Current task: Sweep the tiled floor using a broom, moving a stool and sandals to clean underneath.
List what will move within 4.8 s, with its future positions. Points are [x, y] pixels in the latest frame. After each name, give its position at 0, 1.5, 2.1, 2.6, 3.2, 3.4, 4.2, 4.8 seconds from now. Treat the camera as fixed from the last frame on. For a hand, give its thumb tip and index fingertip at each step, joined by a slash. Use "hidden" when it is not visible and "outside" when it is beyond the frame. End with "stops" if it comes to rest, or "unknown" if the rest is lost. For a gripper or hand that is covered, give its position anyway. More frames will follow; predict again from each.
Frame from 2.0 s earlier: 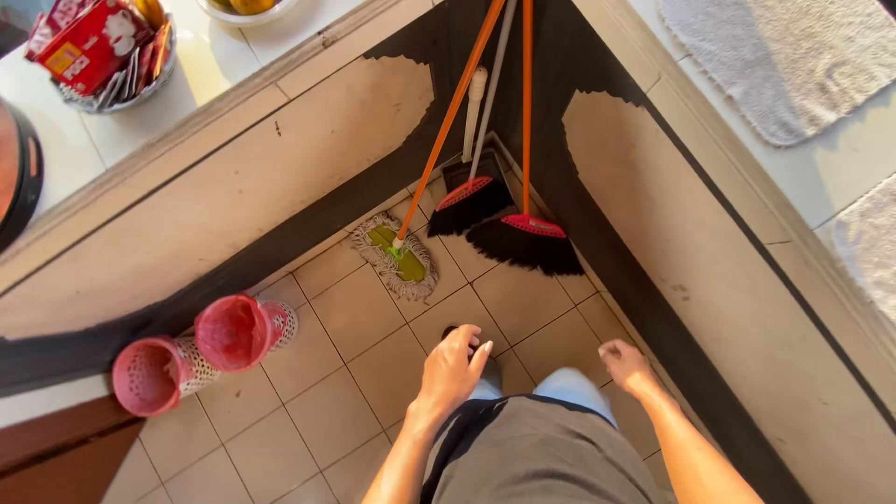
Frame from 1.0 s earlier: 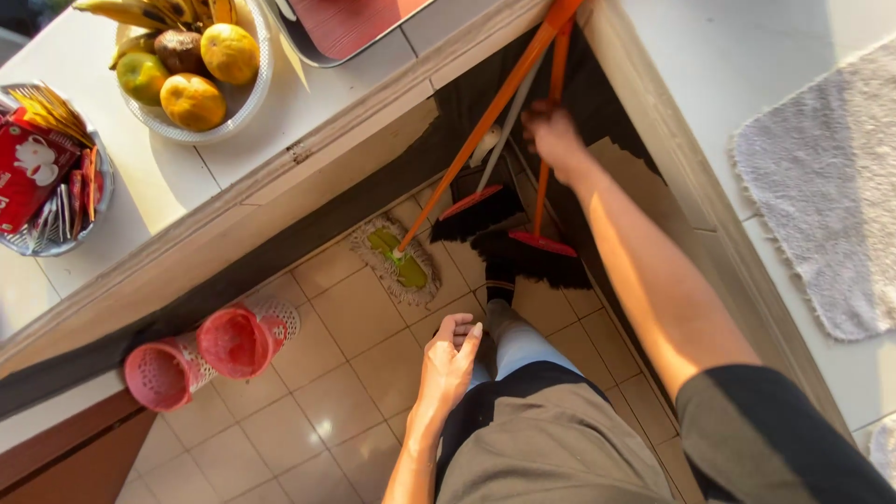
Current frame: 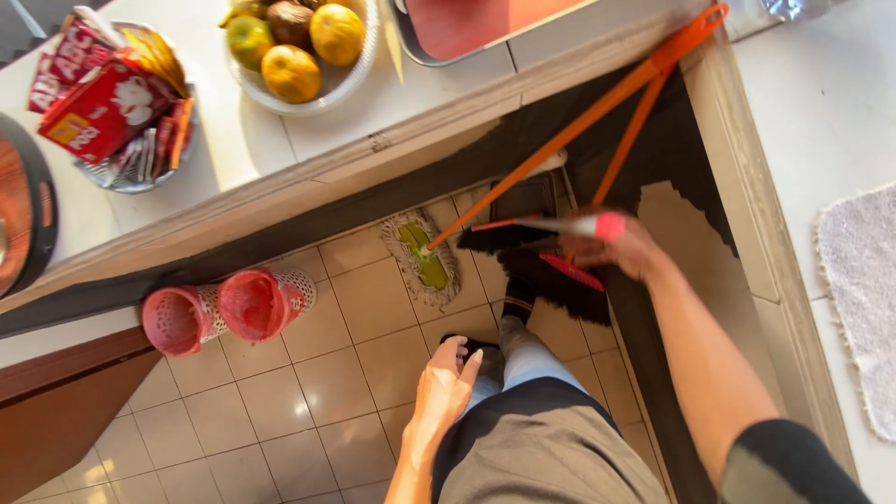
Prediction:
black-bristled broom with pale handle: [532, 224] [489, 388] [496, 485] [510, 492] [501, 401] [506, 376] [521, 394] [542, 477]
left hand: [478, 354]/[463, 338] [378, 432]/[378, 418] [474, 486]/[472, 459] outside outside outside/[528, 485] outside outside
right hand: [580, 222]/[569, 223] outside/[439, 501] outside outside outside outside outside outside

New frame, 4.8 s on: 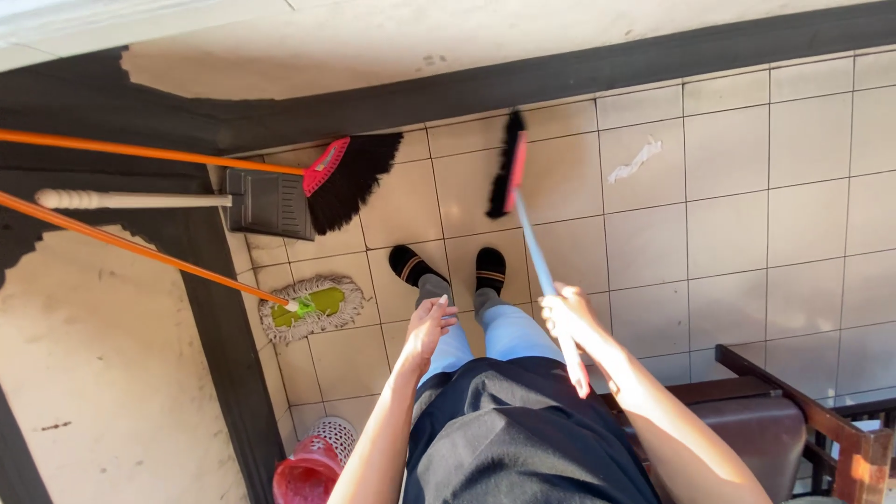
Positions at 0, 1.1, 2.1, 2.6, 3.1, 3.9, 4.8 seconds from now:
black-bristled broom with pale handle: [531, 238] [367, 331] [339, 413] [419, 362] [363, 438] [324, 502] outside
left hand: [443, 299]/[448, 301] [435, 355]/[428, 350] [433, 445]/[448, 446] [476, 392]/[477, 388] [438, 436]/[440, 435] [381, 492]/[383, 492] outside
right hand: [544, 301]/[541, 298] [435, 363]/[446, 390] outside/[397, 474] [455, 443]/[455, 429] [439, 485]/[431, 469] outside outside

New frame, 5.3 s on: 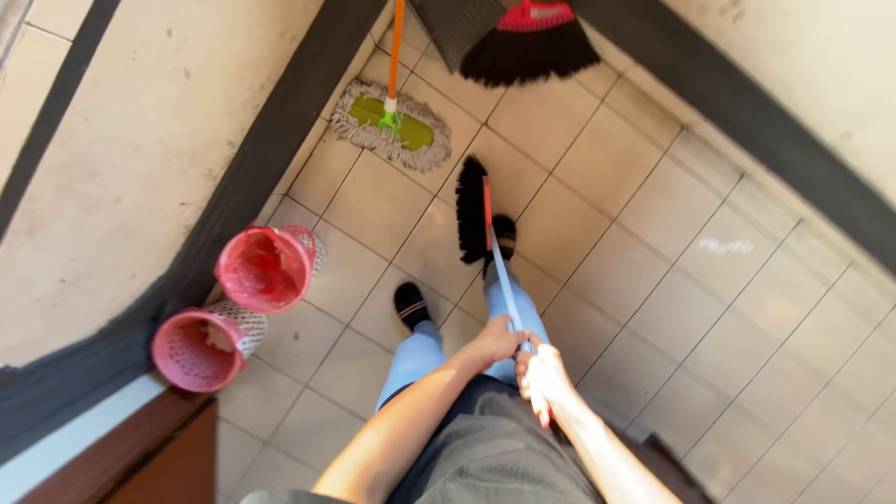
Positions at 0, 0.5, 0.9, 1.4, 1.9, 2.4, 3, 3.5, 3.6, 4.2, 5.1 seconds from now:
black-bristled broom with pale handle: [498, 259] [413, 174] [453, 291] [420, 350] [534, 425] [461, 455] [464, 488] [465, 495] [498, 463] [511, 431] [599, 380]
left hand: [528, 330]/[519, 330] [512, 241]/[499, 209] [540, 284]/[520, 273] [504, 319]/[492, 315] [574, 349]/[555, 357] [478, 382]/[470, 389] [435, 423]/[425, 444] [464, 431]/[450, 463] [471, 400]/[456, 434] [478, 380]/[474, 386] [559, 328]/[561, 335]
right hand: [530, 360]/[528, 335] [538, 250]/[510, 217] [553, 287]/[525, 277] [531, 336]/[495, 329] [587, 396]/[558, 389] [492, 415]/[470, 421] [442, 444]/[428, 448] [439, 451]/[439, 456] [450, 424]/[456, 431] [492, 383]/[486, 391] [593, 336]/[579, 345]

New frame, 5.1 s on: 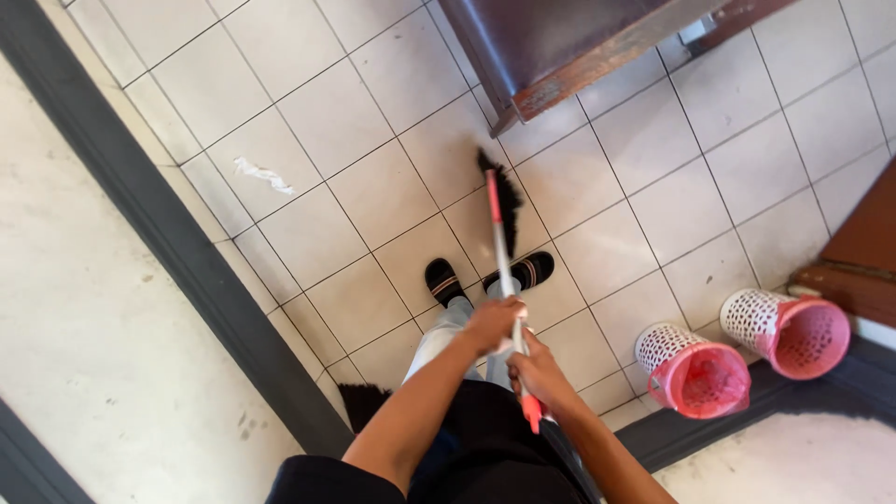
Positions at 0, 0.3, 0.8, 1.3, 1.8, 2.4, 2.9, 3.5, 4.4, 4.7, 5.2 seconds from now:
black-bristled broom with pale handle: [501, 252] [410, 237] [458, 238] [425, 202] [383, 148] [418, 78] outside outside outside outside outside
left hand: [521, 332]/[520, 320] [465, 303]/[465, 287] [457, 323]/[459, 285] [477, 301]/[487, 278] [445, 217]/[442, 191] [470, 139]/[469, 116] [453, 88]/[459, 55] [371, 17]/outside outside outside outside
right hand: [513, 362]/[516, 324] [474, 336]/[468, 306] [471, 331]/[475, 298] [477, 329]/[480, 290] [439, 210]/[430, 187] [463, 128]/[458, 117] [449, 82]/[453, 56] outside outside outside outside

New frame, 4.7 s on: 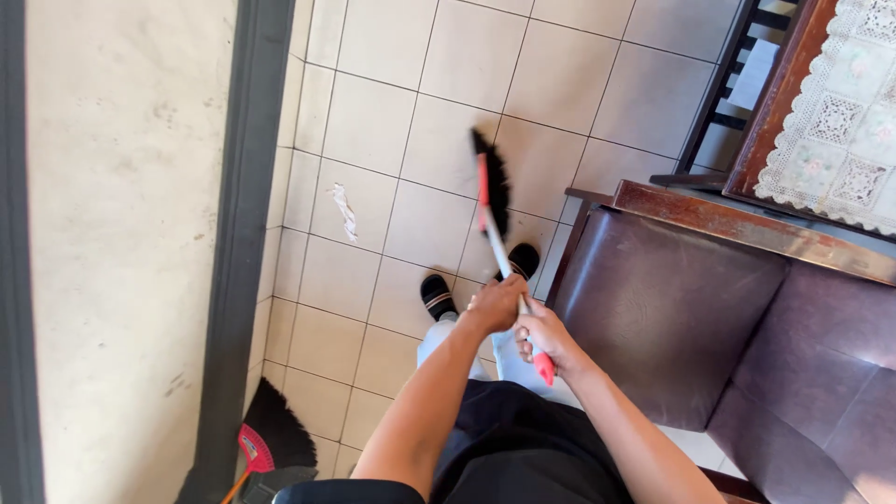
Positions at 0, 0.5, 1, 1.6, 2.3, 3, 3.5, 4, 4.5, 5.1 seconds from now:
black-bristled broom with pale handle: [494, 238] [538, 176] [712, 91] [591, 82] [537, 56] [641, 25] outside outside outside outside
left hand: [519, 306]/[523, 296] [554, 273]/[557, 265] [652, 197]/[685, 181] [578, 203]/[593, 184] [542, 159]/[554, 147] [589, 128]/[611, 117] [731, 97]/[757, 87] [686, 67]/[695, 54] [699, 15]/[720, 7] outside
right hand: [518, 325]/[513, 301] [562, 319]/[554, 304] [657, 203]/[668, 188] [601, 185]/[591, 174] [556, 146]/[548, 134] [604, 103]/[604, 93] [749, 106]/[763, 88] [755, 21]/[729, 20] outside outside

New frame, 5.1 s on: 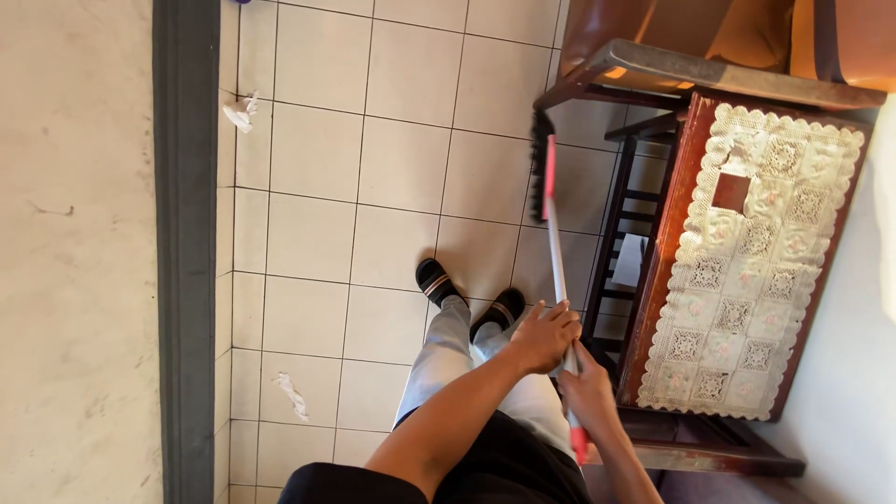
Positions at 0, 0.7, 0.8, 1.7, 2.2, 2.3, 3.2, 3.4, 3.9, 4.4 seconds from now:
black-bristled broom with pale handle: [554, 241] [481, 238] [506, 228] [437, 330] [333, 409] [338, 417] [327, 502] outside [344, 470] outside
left hand: [563, 344]/[574, 332] [558, 316]/[560, 297] [583, 309]/[584, 291] [525, 363]/[520, 344] [425, 404]/[415, 388] [432, 420]/[428, 406] outside/[405, 498] outside/[423, 499] [414, 459]/[399, 449] outside
right hand: [564, 375]/[573, 335] [582, 345]/[563, 306] [602, 339]/[585, 297] [535, 397]/[508, 369] [424, 437]/[409, 419] [440, 458]/[424, 433] outside/[413, 496] outside/[435, 502] [418, 479]/[411, 470] outside

